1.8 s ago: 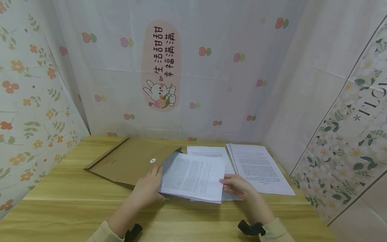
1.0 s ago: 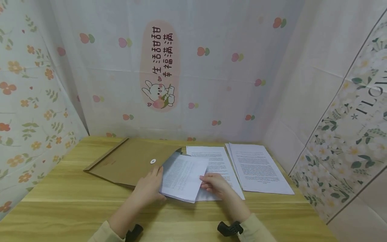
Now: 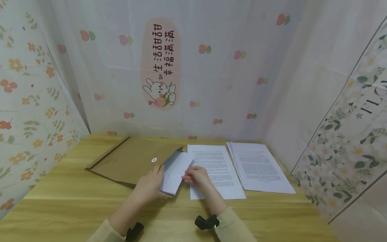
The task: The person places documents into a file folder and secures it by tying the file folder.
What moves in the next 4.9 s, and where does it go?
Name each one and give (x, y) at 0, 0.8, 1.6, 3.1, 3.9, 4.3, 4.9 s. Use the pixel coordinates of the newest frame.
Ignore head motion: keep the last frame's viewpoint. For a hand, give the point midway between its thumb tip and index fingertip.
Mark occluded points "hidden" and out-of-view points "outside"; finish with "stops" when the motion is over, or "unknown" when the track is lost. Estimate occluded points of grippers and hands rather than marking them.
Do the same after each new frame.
thin set of printed white documents: (214, 170) (214, 170) (214, 170) (217, 172) (218, 174) (213, 178) (214, 167)
left hand: (168, 183) (167, 183) (167, 185) (196, 171) (193, 172) (197, 175) (191, 171)
right hand: (188, 171) (177, 167) (179, 168) (232, 167) (238, 166) (236, 168) (235, 168)

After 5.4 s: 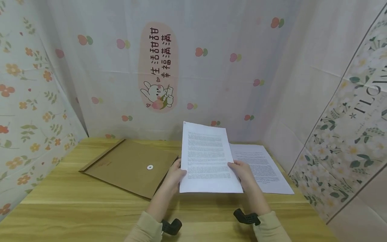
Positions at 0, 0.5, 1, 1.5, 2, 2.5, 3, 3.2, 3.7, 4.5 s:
thin set of printed white documents: (207, 159) (194, 147) (191, 143) (188, 145) (193, 150) (195, 158) (196, 160) (198, 162) (205, 171) (208, 174)
left hand: (186, 166) (178, 160) (181, 160) (170, 159) (151, 156) (155, 161) (155, 162) (156, 162) (159, 179) (158, 186)
right hand: (231, 163) (228, 159) (216, 162) (218, 162) (227, 160) (229, 163) (233, 165) (235, 166) (240, 171) (243, 174)

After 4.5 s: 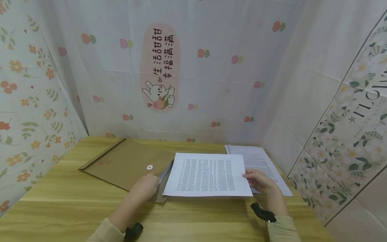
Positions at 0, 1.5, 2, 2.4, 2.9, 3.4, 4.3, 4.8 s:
thin set of printed white documents: (208, 175) (195, 174) (188, 177) (186, 177) (180, 176) (178, 175) (172, 174) (170, 172)
right hand: (243, 175) (229, 178) (222, 177) (220, 179) (210, 176) (203, 176) (186, 175) (181, 170)

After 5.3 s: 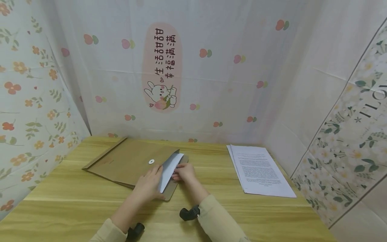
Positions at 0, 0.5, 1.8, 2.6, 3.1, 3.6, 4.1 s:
left hand: (166, 184) (166, 183) (166, 181) (165, 181) (167, 185) (174, 185) (188, 174)
right hand: (177, 169) (176, 167) (175, 162) (173, 162) (176, 166) (186, 169) (209, 165)

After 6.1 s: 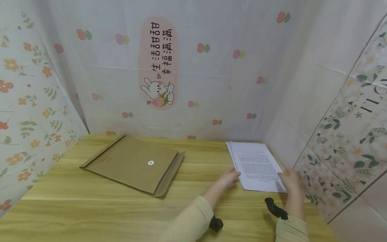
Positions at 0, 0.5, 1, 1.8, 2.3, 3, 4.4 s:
thick set of printed white documents: (256, 165) (255, 165) (257, 167) (256, 165) (252, 161) (244, 163) (223, 150)
left hand: (240, 171) (241, 173) (240, 174) (236, 174) (239, 180) (232, 159) (205, 158)

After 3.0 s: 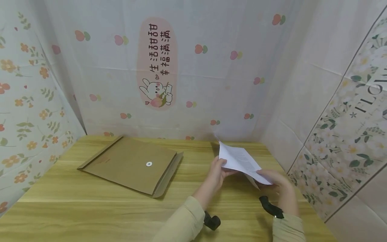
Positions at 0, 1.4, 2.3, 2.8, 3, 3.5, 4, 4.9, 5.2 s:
thick set of printed white documents: (242, 163) (221, 150) (199, 160) (197, 170) (198, 170) (208, 169) (208, 173) (207, 177) (204, 173)
left hand: (230, 159) (203, 158) (173, 164) (166, 164) (164, 162) (162, 168) (158, 180) (156, 181) (157, 178)
right hand: (260, 175) (237, 161) (238, 167) (231, 177) (232, 178) (240, 179) (240, 181) (238, 183) (236, 182)

